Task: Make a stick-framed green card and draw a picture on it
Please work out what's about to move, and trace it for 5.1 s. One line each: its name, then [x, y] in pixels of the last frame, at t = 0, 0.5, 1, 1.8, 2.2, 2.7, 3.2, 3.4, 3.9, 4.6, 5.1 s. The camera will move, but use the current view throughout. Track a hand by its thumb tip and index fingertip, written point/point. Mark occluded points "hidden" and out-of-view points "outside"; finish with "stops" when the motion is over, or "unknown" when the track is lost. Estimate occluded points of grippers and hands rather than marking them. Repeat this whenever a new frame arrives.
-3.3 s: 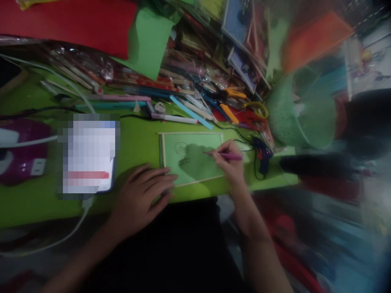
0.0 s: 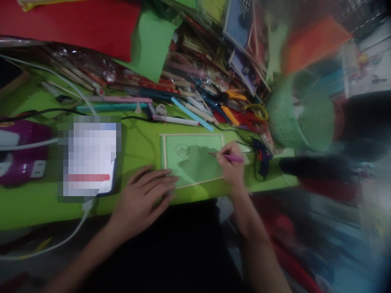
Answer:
pink pen: [228, 157] [226, 157] [222, 157] [224, 156] [222, 157] [227, 157] [228, 155] [228, 154] [226, 152] [222, 152] [219, 154]
right hand: [218, 154]/[221, 156] [215, 155]/[219, 157] [212, 154]/[216, 155] [213, 154]/[218, 155] [213, 155]/[217, 157] [217, 154]/[221, 156] [220, 152]/[223, 154] [219, 151]/[223, 153] [216, 148]/[221, 150] [211, 149]/[214, 150] [209, 152]/[213, 153]

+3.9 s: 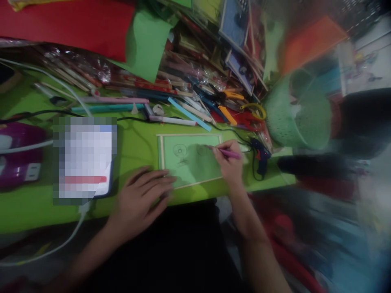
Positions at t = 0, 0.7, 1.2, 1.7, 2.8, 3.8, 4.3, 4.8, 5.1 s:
right hand: [214, 148]/[219, 150] [208, 149]/[212, 150] [207, 152]/[211, 153] [208, 154]/[212, 155] [216, 151]/[216, 147] [212, 151]/[217, 152] [212, 151]/[216, 152] stops

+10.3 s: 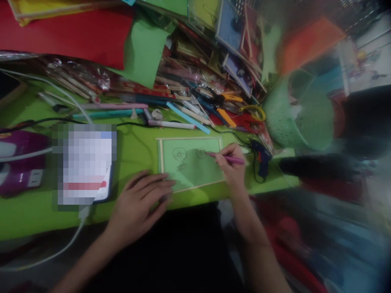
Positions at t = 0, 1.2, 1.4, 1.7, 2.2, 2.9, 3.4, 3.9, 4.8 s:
pink pen: [226, 158] [222, 160] [222, 160] [221, 160] [220, 159] [223, 157] [222, 158] [219, 159] [218, 157]
right hand: [217, 154]/[222, 156] [213, 158]/[217, 159] [213, 159]/[217, 159] [212, 158]/[216, 159] [211, 157]/[216, 158] [212, 155]/[217, 157] [211, 156]/[216, 157] stops

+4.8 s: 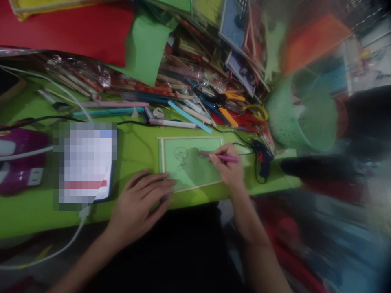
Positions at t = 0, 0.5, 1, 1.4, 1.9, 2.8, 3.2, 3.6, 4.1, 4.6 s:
pink pen: [219, 157] [220, 157] [221, 157] [227, 157] [236, 156] [237, 159] [231, 162] [232, 163] [225, 168] [223, 168]
right hand: [210, 155]/[215, 156] [210, 154]/[215, 156] [211, 154]/[217, 156] [216, 153]/[221, 156] [229, 151]/[232, 153] [227, 157]/[230, 154] [220, 160]/[222, 158] [221, 160]/[224, 159] [215, 164]/[220, 167] [214, 164]/[218, 166]

